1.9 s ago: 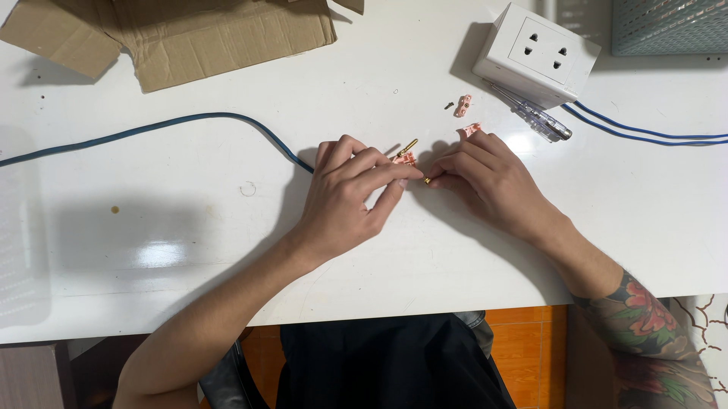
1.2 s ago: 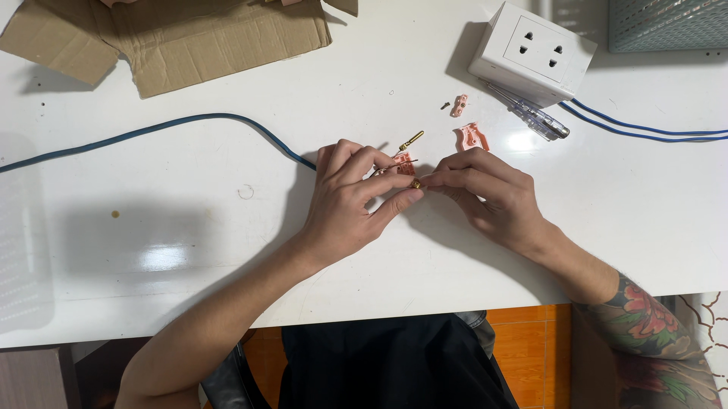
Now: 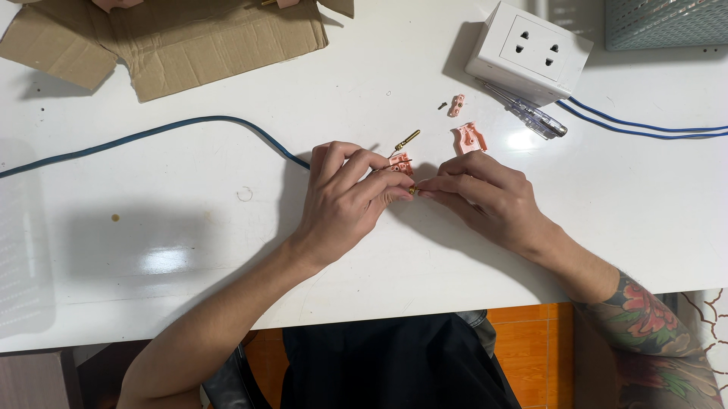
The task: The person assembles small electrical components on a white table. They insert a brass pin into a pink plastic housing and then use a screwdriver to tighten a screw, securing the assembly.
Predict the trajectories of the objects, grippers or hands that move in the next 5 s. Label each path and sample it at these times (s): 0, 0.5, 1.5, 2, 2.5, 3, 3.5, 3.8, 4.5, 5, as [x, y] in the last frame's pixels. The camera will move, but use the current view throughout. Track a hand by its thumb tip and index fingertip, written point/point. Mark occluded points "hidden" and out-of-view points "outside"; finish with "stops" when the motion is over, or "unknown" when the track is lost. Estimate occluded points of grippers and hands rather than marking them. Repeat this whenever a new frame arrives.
brass pin: [416, 190] [419, 186] [431, 180] [426, 183] stops
brass pin: [407, 140] [409, 139] [415, 151] [417, 156] [414, 162] [411, 168] [410, 171] [409, 172] [412, 170] [408, 176]
left hand: [409, 188]/[405, 183] [411, 186]/[407, 181] [398, 180]/[411, 155] [402, 184]/[412, 162] [400, 183]/[412, 159] [402, 187]/[416, 154] [403, 187]/[413, 155] [401, 188]/[413, 160] [408, 190]/[410, 154] [405, 188]/[409, 148]
right hand: [430, 186]/[430, 185] [428, 190]/[425, 184] [430, 181]/[431, 170] [432, 182]/[430, 174] [428, 183]/[425, 178] [430, 187]/[425, 183] [428, 184]/[424, 179] [428, 185]/[424, 181] [427, 190]/[422, 164] [411, 191]/[416, 180]

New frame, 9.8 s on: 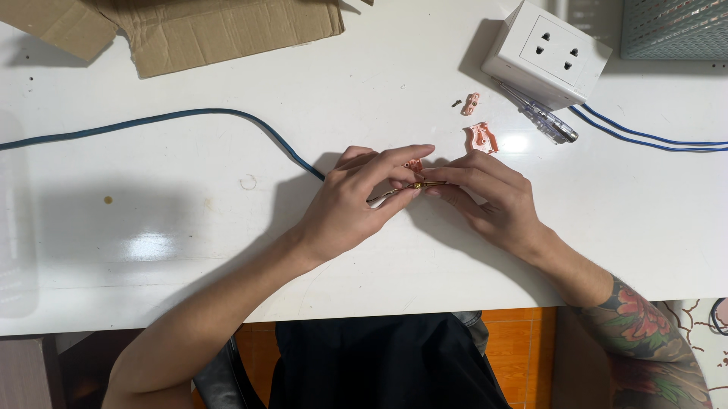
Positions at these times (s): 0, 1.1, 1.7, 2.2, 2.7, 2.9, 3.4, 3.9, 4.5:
left hand: [418, 189]/[433, 145] [411, 201]/[419, 157] [411, 201]/[419, 162] [412, 201]/[419, 165] [412, 198]/[417, 162] [412, 196]/[417, 162] [411, 197]/[417, 164] [412, 198]/[417, 169] [414, 199]/[417, 174]
right hand: [429, 186]/[424, 174] [421, 194]/[422, 189] stops

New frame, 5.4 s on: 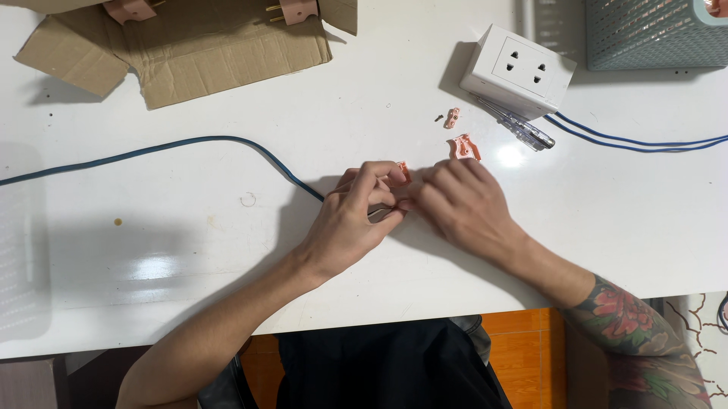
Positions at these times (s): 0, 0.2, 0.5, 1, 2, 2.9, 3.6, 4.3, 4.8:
clear-handled screwdriver: [518, 126] [518, 126] [518, 126] [518, 126] [488, 152] [469, 188] [465, 196] [435, 212] [429, 213]
brass pin: hidden hidden hidden hidden [416, 184] hidden [410, 194] stops
left hand: [401, 211]/[400, 183] [404, 207]/[399, 179] [402, 207]/[400, 182] [405, 211]/[409, 189] [408, 203]/[396, 161] [407, 208]/[402, 169] [409, 210]/[403, 169] [408, 210]/[406, 178] [401, 210]/[403, 184]
right hand: [409, 196]/[414, 189] [429, 187]/[427, 181] [414, 197]/[410, 192] [410, 198]/[416, 195] [487, 163]/[505, 146] [474, 196]/[476, 169] [468, 203]/[467, 179] [451, 222]/[452, 215] [465, 214]/[448, 220]

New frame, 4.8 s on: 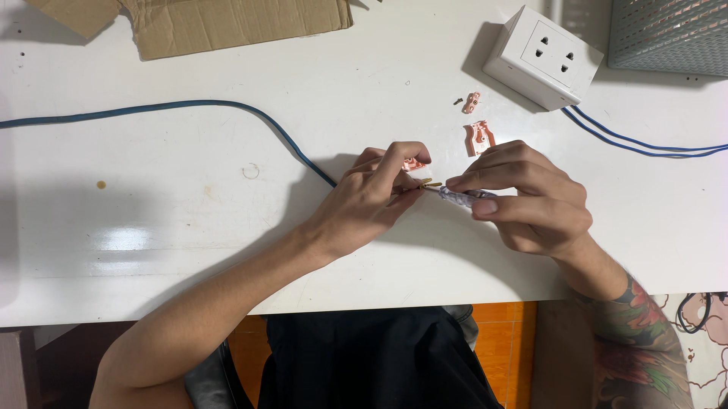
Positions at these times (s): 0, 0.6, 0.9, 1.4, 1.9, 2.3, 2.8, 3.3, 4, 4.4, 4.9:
clear-handled screwdriver: [458, 197] [467, 191] [552, 129] [534, 124] [523, 132] stops
brass pin: [430, 185] [429, 184] [434, 174] [433, 156] [423, 160] [431, 162] [427, 165] stops
brass pin: [425, 181] [430, 173] [432, 169] [420, 138] [429, 143] [436, 147] [425, 132] [425, 155] [427, 152] stops
dark blue power cable: [218, 102] [223, 102] [224, 103] [221, 103] [218, 100] [227, 97] [235, 87] [235, 86] [236, 84] [240, 83] [247, 73]
left hand: [419, 193]/[423, 166] [426, 202]/[419, 173] [420, 186]/[413, 160] [417, 157]/[393, 126] [403, 158]/[402, 128] [414, 162]/[409, 120] [405, 152]/[419, 142] [402, 169]/[421, 146] [398, 168]/[413, 160] [398, 166]/[413, 168] [400, 159]/[410, 163]
right hand: [497, 200]/[477, 205] [471, 212]/[497, 182] [584, 140]/[638, 156] [549, 144]/[564, 133] [426, 155]/[422, 149] [434, 168]/[435, 152] [433, 167]/[433, 161] [433, 173]/[427, 166] [440, 175]/[433, 170] [439, 172]/[434, 173] [443, 168]/[438, 173]

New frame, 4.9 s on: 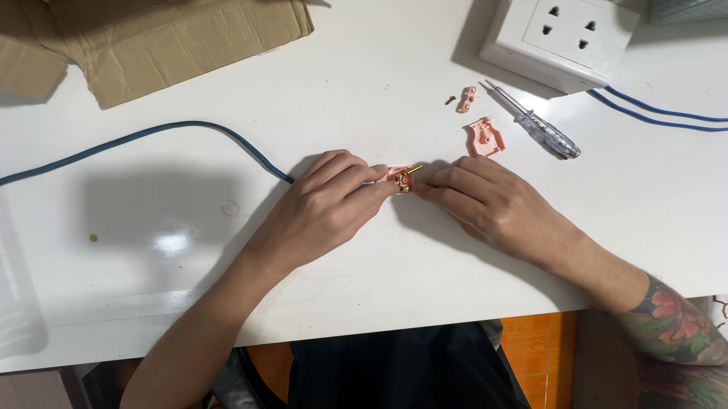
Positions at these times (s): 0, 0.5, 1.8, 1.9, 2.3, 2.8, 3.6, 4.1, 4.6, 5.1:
dark blue power cable: [188, 123] [192, 113] [180, 126] [180, 125] [183, 123] [185, 124] [177, 132] [165, 137] [167, 127] [164, 125]
left hand: [381, 185]/[392, 190] [375, 171]/[391, 183] [377, 183]/[396, 175] [380, 184]/[397, 174] [378, 185]/[395, 177] [380, 184]/[399, 178] [383, 199]/[398, 190] [385, 218]/[384, 173] [372, 195]/[373, 189] [365, 193]/[367, 186]
right hand: [432, 191]/[427, 196] [439, 191]/[416, 179] [423, 185]/[419, 179] [424, 185]/[419, 180] [425, 190]/[411, 178] [426, 183]/[422, 180] [429, 189]/[429, 191] [407, 197]/[401, 181] stops

